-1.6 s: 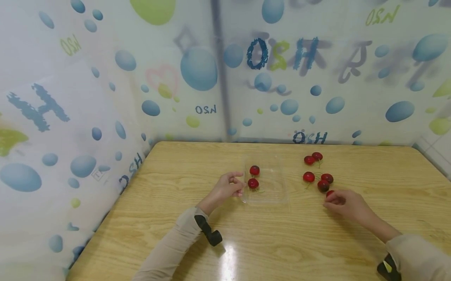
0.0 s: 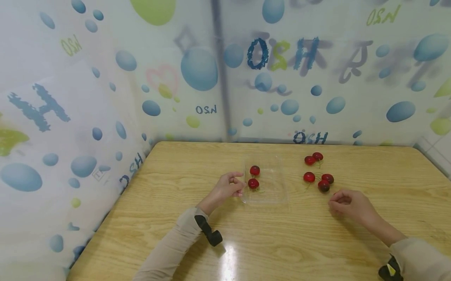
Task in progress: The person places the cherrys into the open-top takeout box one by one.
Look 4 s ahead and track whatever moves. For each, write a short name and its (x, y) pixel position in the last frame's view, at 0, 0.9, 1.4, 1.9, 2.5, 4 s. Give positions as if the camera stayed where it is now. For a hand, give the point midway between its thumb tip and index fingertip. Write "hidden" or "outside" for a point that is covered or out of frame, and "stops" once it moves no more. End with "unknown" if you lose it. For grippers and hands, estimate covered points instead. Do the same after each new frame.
red cherry: (333, 198) (330, 202) (326, 203) (322, 198) (308, 189) (274, 166)
right hand: (327, 203) (325, 195) (324, 194) (320, 190) (309, 180) (272, 157)

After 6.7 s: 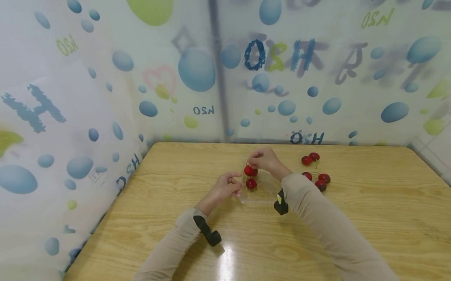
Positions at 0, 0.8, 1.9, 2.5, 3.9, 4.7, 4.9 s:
right hand: (245, 160) (248, 161) (255, 157) (263, 152) (300, 159) (299, 184) (299, 188)

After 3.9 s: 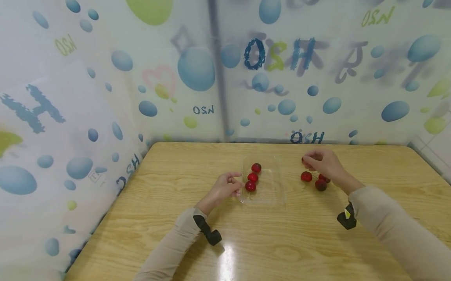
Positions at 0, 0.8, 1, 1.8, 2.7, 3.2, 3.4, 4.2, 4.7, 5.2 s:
red cherry: (306, 176) (306, 176) (306, 176) (306, 176) (306, 177) (303, 177) (303, 177) (295, 178) (296, 175) (294, 169)
right hand: (300, 159) (299, 183) (299, 187) (298, 190) (297, 189) (298, 184) (299, 183) (299, 177) (301, 174) (299, 168)

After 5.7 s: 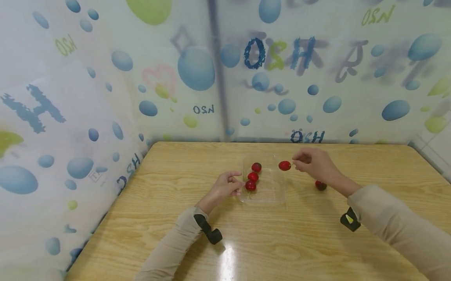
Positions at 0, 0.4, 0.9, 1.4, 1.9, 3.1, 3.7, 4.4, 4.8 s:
red cherry: (285, 165) (280, 164) (274, 165) (264, 166) (259, 168) (250, 165) (249, 164) (250, 169) (250, 169)
right hand: (290, 162) (282, 160) (271, 159) (260, 159) (254, 159) (247, 155) stops

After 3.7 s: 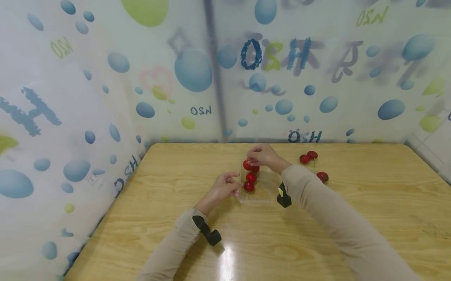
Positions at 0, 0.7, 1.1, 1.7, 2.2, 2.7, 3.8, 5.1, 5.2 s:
right hand: (244, 155) (244, 157) (245, 154) (249, 147) (255, 144) (266, 142) (299, 149) (306, 163) (305, 165)

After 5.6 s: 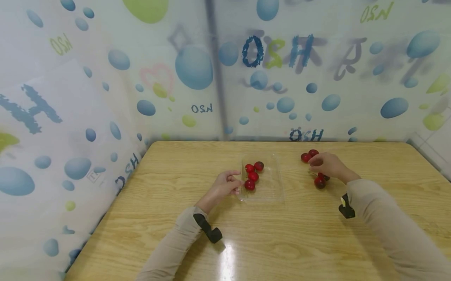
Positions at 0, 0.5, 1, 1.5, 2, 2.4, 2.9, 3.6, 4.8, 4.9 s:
pair of dark red cherries: (321, 180) (321, 181) (323, 182) (323, 183) (323, 185) (322, 185) (322, 184) (321, 184) (312, 183) (310, 183)

